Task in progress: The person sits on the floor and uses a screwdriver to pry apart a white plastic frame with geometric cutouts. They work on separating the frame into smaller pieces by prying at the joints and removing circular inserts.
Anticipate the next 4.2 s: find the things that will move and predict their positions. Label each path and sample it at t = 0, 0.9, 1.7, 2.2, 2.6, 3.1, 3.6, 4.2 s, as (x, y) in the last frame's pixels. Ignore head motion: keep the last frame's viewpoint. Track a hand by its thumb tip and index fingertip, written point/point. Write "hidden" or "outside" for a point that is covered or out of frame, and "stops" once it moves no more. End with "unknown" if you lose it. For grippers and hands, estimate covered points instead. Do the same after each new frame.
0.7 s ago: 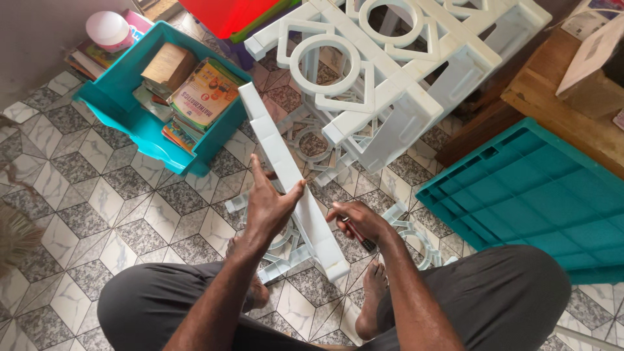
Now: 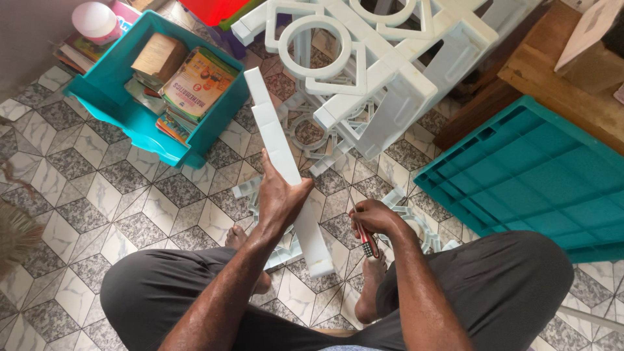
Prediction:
red and black screwdriver: (365, 237) (348, 244) (335, 245) (331, 246) (330, 244) stops
left hand: (306, 183)/(257, 148) (299, 192)/(268, 143) (300, 195)/(271, 146) (293, 194)/(269, 146) (269, 189)/(257, 154) (271, 189)/(261, 152) (284, 191)/(266, 158) (288, 192)/(266, 157)
right hand: (354, 215)/(351, 218) (342, 234)/(337, 228) (334, 247)/(328, 241) (335, 252)/(326, 243) (334, 247)/(328, 240) stops

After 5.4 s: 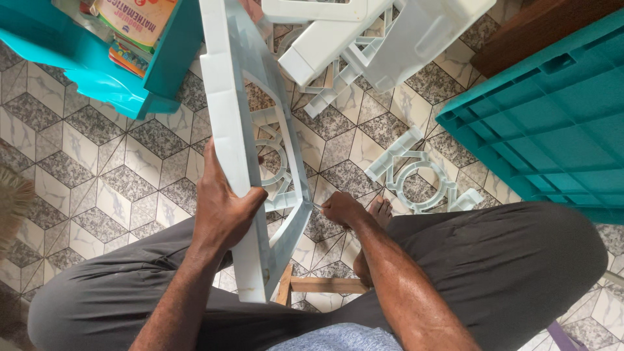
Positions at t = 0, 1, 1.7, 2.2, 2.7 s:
white plastic frame with large opening: (252, 151) (251, 149) (245, 133) (227, 135) (230, 140)
red and black screwdriver: (321, 207) (312, 207) (305, 207) (306, 201) (308, 199)
left hand: (256, 191)/(227, 137) (257, 185)/(221, 122) (274, 200)/(233, 162) (307, 229)/(287, 215) (287, 228)/(274, 213)
right hand: (323, 211)/(323, 207) (315, 212)/(316, 215) (311, 211)/(307, 209) (309, 204)/(306, 199) (309, 205)/(308, 200)

